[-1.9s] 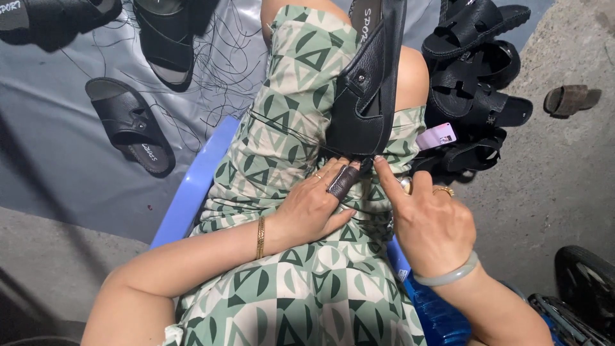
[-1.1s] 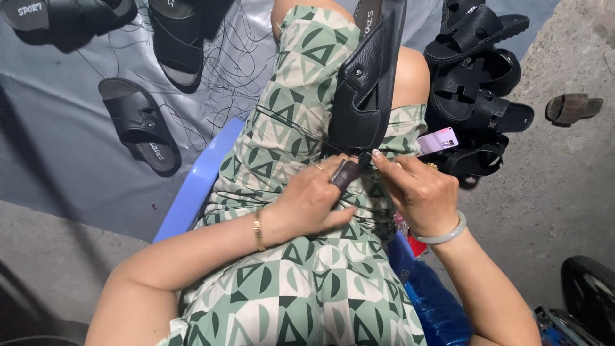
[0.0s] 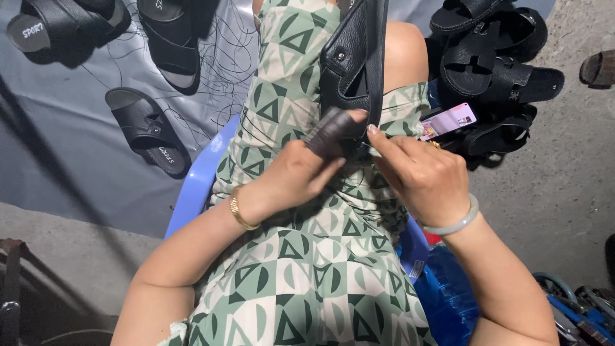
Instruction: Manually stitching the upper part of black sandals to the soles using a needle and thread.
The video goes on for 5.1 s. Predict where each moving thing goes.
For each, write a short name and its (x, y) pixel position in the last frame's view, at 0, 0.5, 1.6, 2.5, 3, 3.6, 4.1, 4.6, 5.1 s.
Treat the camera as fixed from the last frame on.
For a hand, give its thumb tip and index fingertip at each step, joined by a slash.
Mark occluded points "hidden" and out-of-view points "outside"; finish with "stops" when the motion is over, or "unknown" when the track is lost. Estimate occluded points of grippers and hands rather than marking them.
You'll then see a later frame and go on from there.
wooden-handled stitching awl: hidden hidden hidden (436, 161) (425, 161) (415, 161) (401, 158) (390, 151) hidden
black stitching thread: (336, 140) (390, 157) (387, 151) (364, 145) (332, 141) (317, 136) (313, 135) (311, 138) (344, 138)
left hand: (345, 161)/(342, 155) (358, 141)/(364, 113) (317, 134)/(307, 112) (224, 29)/(231, 58) (52, 27)/(66, 39) (347, 192)/(344, 147) (355, 195)/(342, 158) (340, 168)/(327, 162) (334, 150)/(334, 147)
right hand: (385, 153)/(374, 135) (453, 190)/(421, 162) (478, 150)/(496, 115) (423, 149)/(427, 168) (411, 161)/(405, 128) (421, 167)/(381, 138) (417, 167)/(372, 135) (378, 152)/(370, 144) (381, 151)/(370, 125)

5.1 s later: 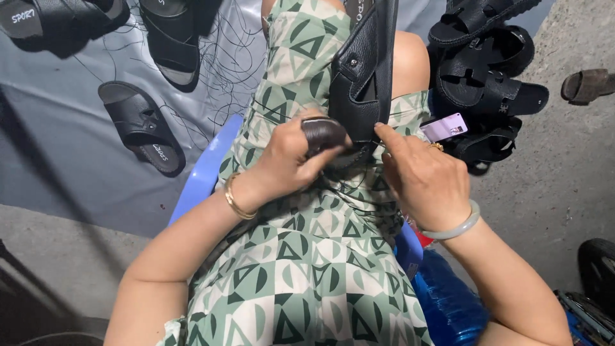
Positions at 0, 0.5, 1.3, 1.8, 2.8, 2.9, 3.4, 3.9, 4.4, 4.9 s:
wooden-handled stitching awl: hidden hidden (404, 149) (422, 161) (436, 162) (417, 162) (415, 157) (413, 152) (473, 134) (421, 158)
black stitching thread: (356, 142) (357, 143) (358, 142) (360, 142) (384, 152) (381, 148) (406, 154) (371, 143) (384, 141) hidden
left hand: (345, 153)/(345, 150) (349, 142)/(350, 145) (350, 143)/(351, 142) (351, 152)/(349, 120) (303, 122)/(280, 118) (328, 161)/(306, 166) (326, 142)/(320, 123) (286, 116)/(298, 110) (232, 60)/(228, 65) (353, 149)/(331, 125)
right hand: (387, 156)/(379, 130) (384, 149)/(384, 138) (395, 147)/(384, 139) (428, 162)/(380, 134) (411, 161)/(414, 155) (390, 152)/(393, 150) (507, 144)/(524, 111) (396, 147)/(396, 135) (453, 126)/(449, 121) (411, 167)/(387, 135)

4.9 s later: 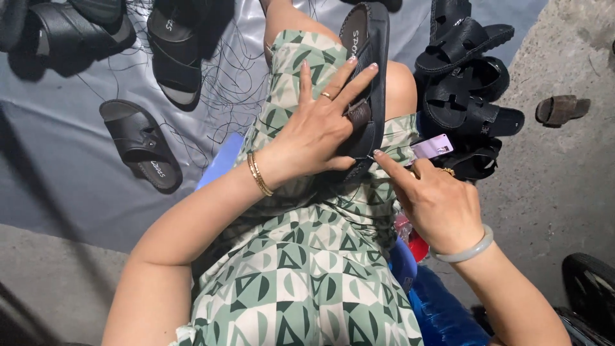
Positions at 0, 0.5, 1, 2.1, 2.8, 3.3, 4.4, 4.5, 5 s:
black leather slide sandal: (363, 94) (367, 97) (365, 88) (365, 109) (361, 98) stops
wooden-handled stitching awl: (410, 173) (408, 175) (405, 180) hidden hidden hidden (387, 182) hidden hidden
black stitching thread: hidden hidden hidden (344, 187) hidden hidden (359, 165) (378, 177) (385, 170)
left hand: (349, 165)/(329, 142) (353, 170)/(334, 138) (350, 159)/(328, 146) (353, 218)/(347, 212) (342, 177)/(336, 180) (341, 176)/(343, 167) (301, 154)/(293, 153) (288, 148)/(279, 147) (209, 81)/(221, 99)
right hand: (401, 181)/(380, 152) (415, 183)/(379, 152) (374, 178)/(372, 161) (378, 170)/(369, 149) (380, 164)/(371, 147) (388, 162)/(382, 157) (381, 184)/(379, 171) (392, 205)/(393, 198) (513, 169)/(478, 144)

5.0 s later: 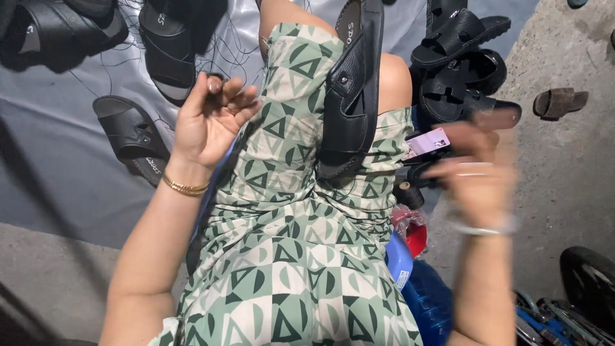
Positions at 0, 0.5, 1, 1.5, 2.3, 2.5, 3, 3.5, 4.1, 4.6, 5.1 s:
black leather slide sandal: (352, 88) (352, 88) (354, 91) (355, 90) (356, 89) (353, 89) (352, 91) (356, 95) (364, 98) (356, 94) (356, 92)
black stitching thread: (380, 163) (375, 158) (384, 152) (376, 167) (311, 141) hidden hidden hidden (355, 161) (372, 153) (387, 145)
left hand: (203, 77)/(215, 94) (207, 49)/(211, 73) (345, 188)/(342, 160) (344, 189)/(338, 164) (344, 191)/(343, 162) (344, 197)/(346, 159) (344, 194)/(338, 171) (355, 193)/(337, 184) (349, 192)/(351, 190) (346, 159)/(348, 138) (358, 174)/(344, 137)
right hand: (507, 161)/(472, 137) (419, 149)/(420, 172) (379, 162)/(387, 135) (402, 177)/(391, 147) (401, 175)/(379, 150) (418, 181)/(375, 148) (392, 174)/(367, 152) (379, 171)/(369, 156) (378, 167)/(371, 139) (376, 158)/(380, 147) (462, 167)/(424, 129)

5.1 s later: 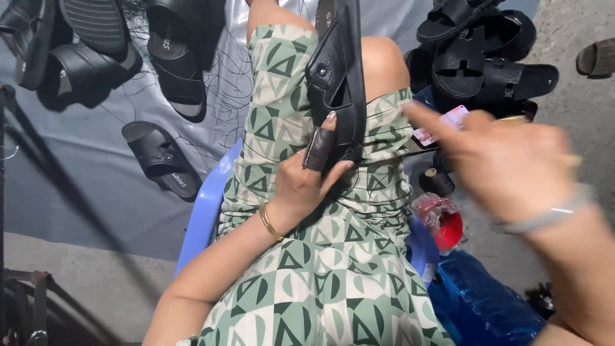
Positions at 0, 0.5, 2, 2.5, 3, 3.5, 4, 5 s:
black leather slide sandal: (336, 79) (338, 77) (338, 77) (338, 77) (338, 77) (364, 97) (308, 182) (322, 163)
wooden-handled stitching awl: hidden (422, 144) (402, 166) (457, 145) (522, 132) (402, 178) (407, 185) (419, 199)
black stitching thread: (375, 130) (373, 149) (360, 153) (388, 141) (393, 152) hidden hidden (387, 172)
left hand: (352, 164)/(326, 128) (298, 144)/(276, 134) (294, 154)/(282, 159) (187, 105)/(198, 127) (210, 103)/(209, 98) (342, 131)/(329, 79) (313, 205)/(315, 190) (337, 195)/(357, 174)
right hand: (460, 143)/(411, 106) (393, 147)/(405, 135) (379, 162)/(380, 160) (484, 115)/(473, 138) (492, 119)/(494, 112) (377, 170)/(389, 157) (408, 185)/(413, 158) (396, 179)/(393, 176)

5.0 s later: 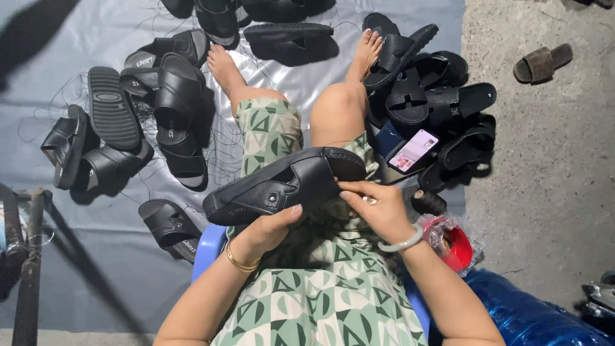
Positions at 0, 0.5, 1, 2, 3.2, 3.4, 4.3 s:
black leather slide sandal: (284, 185) (280, 198) (301, 196) (319, 138) (293, 144) (291, 148) (301, 152)
wooden-handled stitching awl: (369, 199) (448, 211) (403, 179) (386, 157) (350, 192) (350, 206) (393, 218)
black stitching thread: (338, 183) (398, 194) (376, 210) hidden (323, 158) (331, 168) (352, 203)
left hand: (302, 209)/(319, 192) (289, 211)/(303, 201) (313, 180)/(326, 184) (346, 213)/(331, 198) (309, 195)/(284, 164) (313, 203)/(298, 159) (315, 213)/(314, 190)
right hand: (347, 187)/(344, 185) (455, 180)/(460, 192) (375, 180)/(370, 151) (359, 151)/(363, 141) (321, 200)/(323, 160) (324, 211)/(330, 173) (375, 219)/(374, 209)

